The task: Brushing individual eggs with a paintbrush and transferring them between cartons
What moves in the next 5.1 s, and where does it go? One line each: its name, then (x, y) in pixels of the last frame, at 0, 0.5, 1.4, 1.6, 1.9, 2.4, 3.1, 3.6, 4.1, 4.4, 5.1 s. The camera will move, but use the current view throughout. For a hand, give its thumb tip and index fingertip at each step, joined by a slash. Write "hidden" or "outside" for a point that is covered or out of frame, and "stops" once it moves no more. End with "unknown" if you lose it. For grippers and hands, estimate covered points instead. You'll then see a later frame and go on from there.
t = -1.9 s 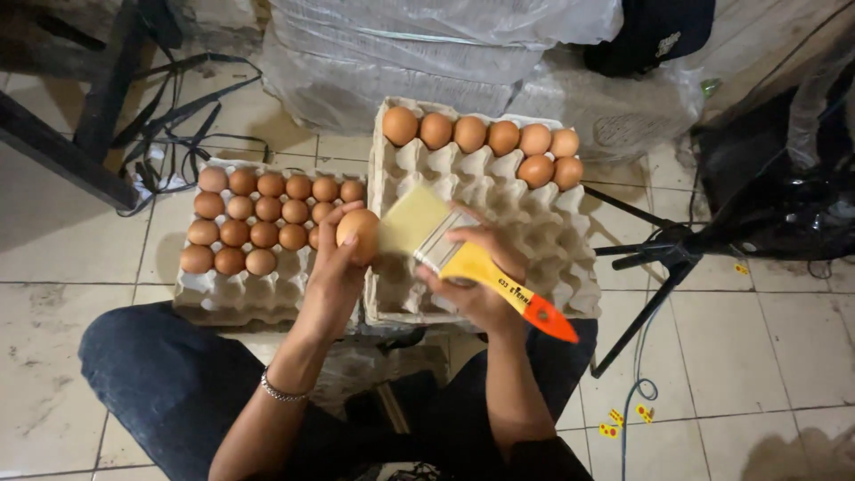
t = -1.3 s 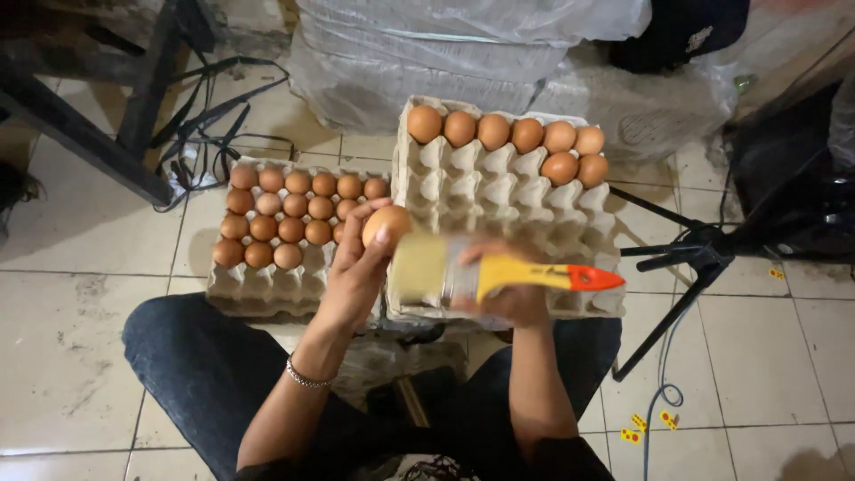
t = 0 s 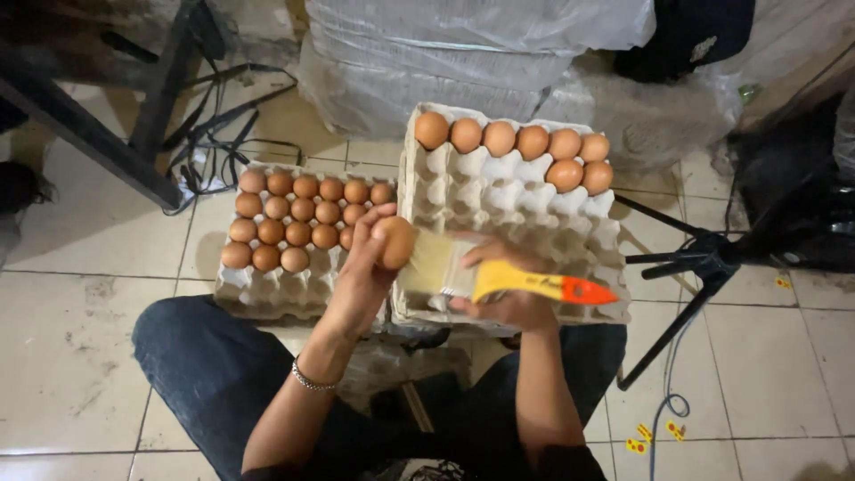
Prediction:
yellow paintbrush with orange tip: (494, 275) (501, 263) (500, 265) (505, 273) (517, 251) (508, 269) (518, 269) (510, 267) (495, 256) (476, 268) (474, 269)
brown egg: (393, 240) (397, 241) (395, 237) (395, 237) (401, 240) (392, 232) (397, 246) (390, 243) (387, 235) (294, 220) hidden
left hand: (377, 227)/(390, 202) (372, 227)/(392, 208) (362, 227)/(389, 205) (378, 232)/(390, 208) (386, 235)/(394, 216) (393, 235)/(400, 209) (395, 241)/(403, 211) (388, 237)/(385, 213) (393, 236)/(399, 205) (320, 221)/(296, 191) (318, 261)/(312, 256)
right hand: (438, 300)/(458, 264) (454, 282)/(478, 248) (454, 285)/(474, 249) (450, 304)/(468, 262) (468, 261)/(493, 228) (455, 302)/(468, 252) (478, 309)/(490, 257) (466, 296)/(480, 255) (442, 261)/(468, 231) (437, 292)/(449, 258) (436, 295)/(445, 261)

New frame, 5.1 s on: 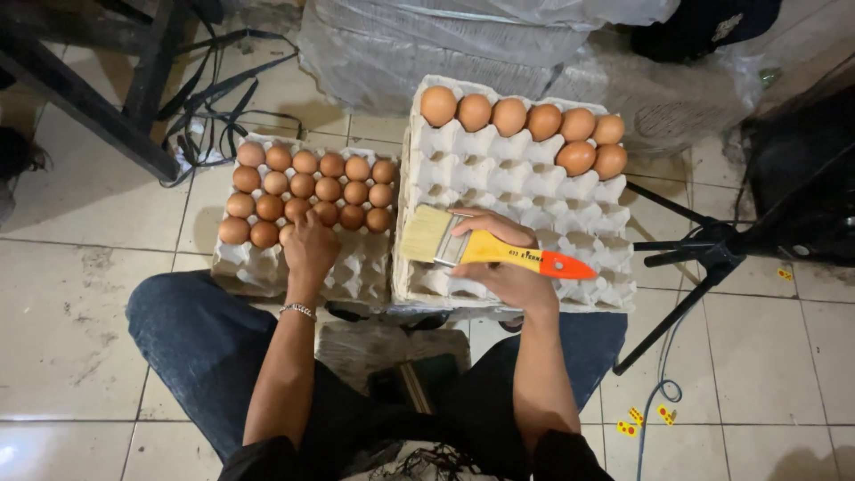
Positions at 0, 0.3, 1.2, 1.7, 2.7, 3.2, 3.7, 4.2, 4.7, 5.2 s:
yellow paintbrush with orange tip: (484, 247) (607, 243) (622, 171) (477, 264) (490, 274) (505, 255) (499, 262) (495, 276) (499, 271) (499, 258)
brown egg: (576, 158) (576, 158) (576, 154) (436, 242) (416, 214) (410, 216) (410, 217) (408, 218) (412, 219) (411, 225)
left hand: (321, 236)/(315, 231) (328, 235)/(314, 222) (376, 203)/(362, 190) (444, 267)/(435, 198) (405, 210)/(399, 197) (410, 213)/(401, 196) (411, 214)/(415, 196) (409, 212)/(419, 197) stops
right hand: (443, 272)/(454, 238) (674, 219)/(608, 213) (577, 178)/(593, 135) (436, 271)/(447, 210) (440, 303)/(459, 248) (458, 263)/(484, 231) (452, 279)/(475, 242) (454, 304)/(472, 262) (452, 297)/(473, 254) (453, 264)/(481, 234)

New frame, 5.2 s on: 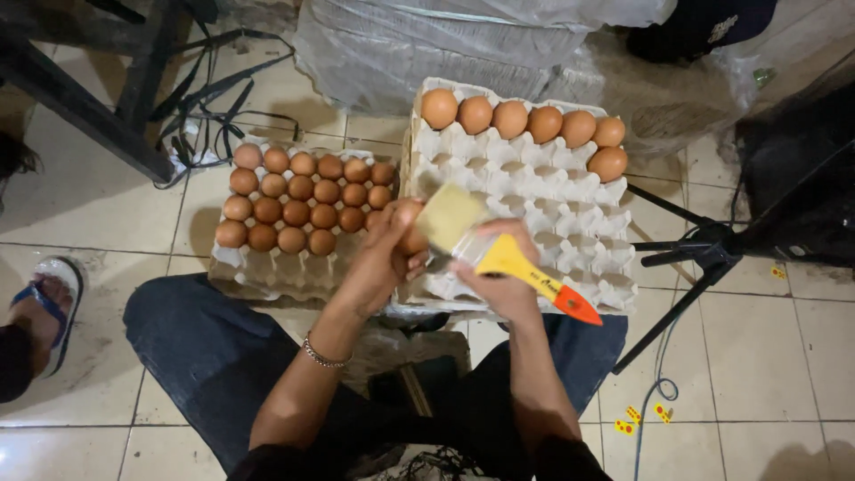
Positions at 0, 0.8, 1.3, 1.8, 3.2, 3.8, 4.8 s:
left hand: (404, 209)/(417, 199) (402, 211)/(409, 195) (395, 208)/(409, 204) (386, 200)/(418, 190) (392, 206)/(417, 194) (401, 212)/(407, 195) (401, 214)/(416, 198)
right hand: (454, 262)/(482, 231) (456, 297)/(474, 255) (457, 263)/(484, 234) (450, 286)/(472, 248) (456, 289)/(476, 249) (454, 306)/(469, 266) (455, 277)/(478, 240)

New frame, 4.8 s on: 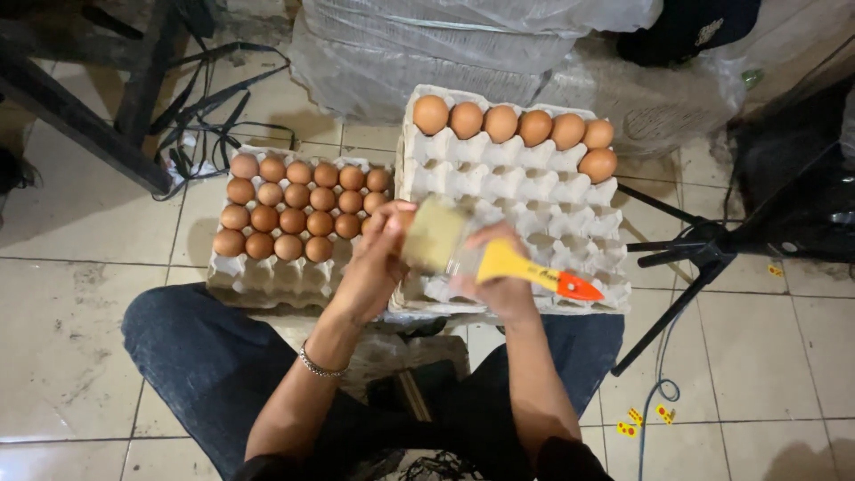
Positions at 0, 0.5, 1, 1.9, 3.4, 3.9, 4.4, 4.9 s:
left hand: (393, 220)/(408, 205) (396, 224)/(397, 205) (403, 228)/(403, 209) (399, 225)/(400, 197) (369, 211)/(397, 197) (394, 223)/(402, 199) (391, 217)/(403, 197) (399, 225)/(403, 203)
right hand: (447, 282)/(469, 245) (470, 299)/(484, 256) (455, 280)/(478, 246) (448, 280)/(474, 244) (450, 302)/(470, 261) (456, 279)/(481, 244) (454, 265)/(482, 236) (451, 286)/(477, 243)

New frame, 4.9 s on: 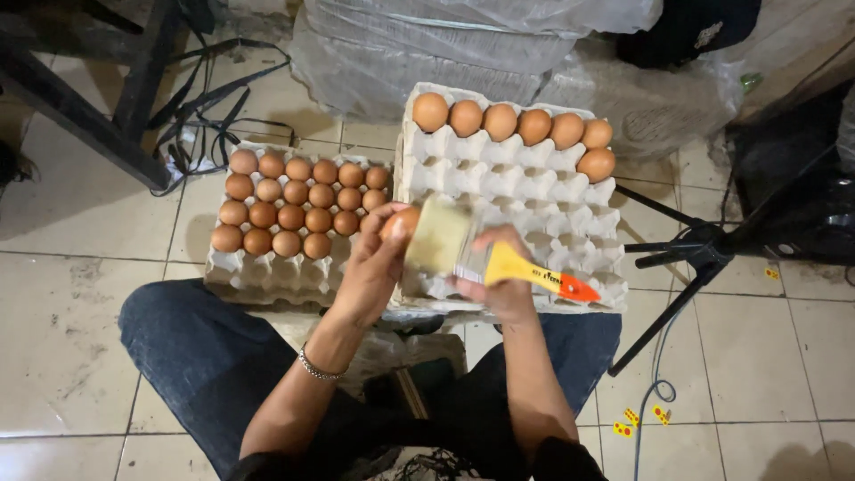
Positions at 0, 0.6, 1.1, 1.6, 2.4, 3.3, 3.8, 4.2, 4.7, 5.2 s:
yellow paintbrush with orange tip: (502, 262) (512, 249) (496, 273) (494, 281) (501, 266) (480, 273) (476, 271) (532, 251) (655, 198) (630, 188)
brown egg: (402, 227) (396, 228) (402, 233) (398, 226) (395, 229) (344, 215) hidden hidden hidden hidden
left hand: (398, 226)/(402, 204) (398, 230)/(384, 200) (383, 217)/(408, 198) (385, 222)/(395, 199) (393, 228)/(403, 207) (362, 224)/(350, 198) (352, 256)/(338, 234) (353, 256)/(341, 239) (356, 245)/(338, 240) (383, 218)/(374, 215)
right hand: (449, 287)/(477, 245) (464, 257)/(492, 229) (448, 298)/(469, 257) (451, 319)/(465, 276) (455, 279)/(482, 249) (433, 296)/(451, 263) (429, 292)/(447, 261) (586, 252)/(503, 213) (633, 168)/(651, 156) (586, 168)/(613, 163)

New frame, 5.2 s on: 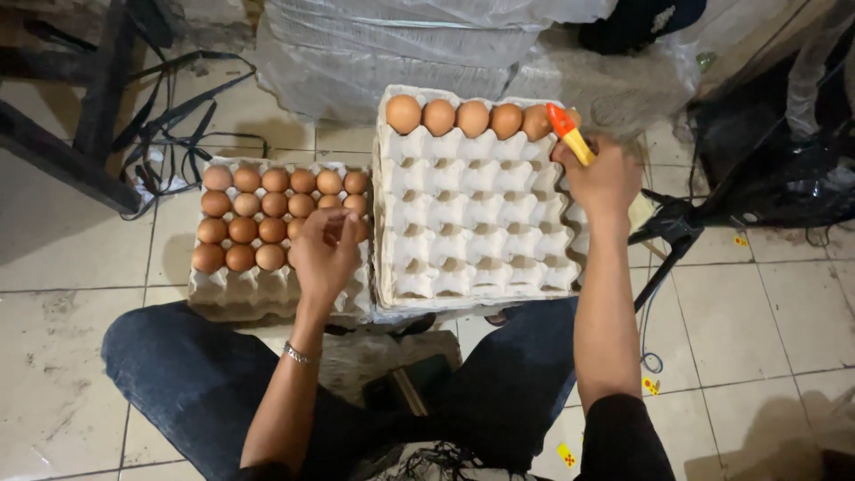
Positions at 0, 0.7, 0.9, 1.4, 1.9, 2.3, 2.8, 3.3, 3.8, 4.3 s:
yellow paintbrush with orange tip: (598, 171) (478, 258) (507, 253) (471, 271) (470, 268) (463, 280) (467, 265) (472, 252) (466, 252) (467, 259)
brown egg: (565, 154) (407, 241) (380, 229) (361, 227) (368, 231) (369, 228) (368, 225) (369, 220) (369, 227) (371, 229)
left hand: (359, 218)/(349, 216) (433, 255)/(411, 206) (385, 229)/(379, 199) (343, 214)/(357, 189) (357, 223)/(371, 196) (353, 223)/(367, 191) (368, 227)/(366, 196) (363, 221)/(366, 191) (367, 230)/(371, 200) (365, 224)/(375, 194)
right hand: (555, 154)/(580, 147) (449, 246)/(452, 199) (564, 249)/(516, 189) (427, 297)/(443, 246) (423, 288)/(442, 251) (419, 311)/(429, 270) (425, 284)/(441, 244) (424, 264)/(446, 229) (429, 292)/(441, 243) (422, 274)/(444, 235)

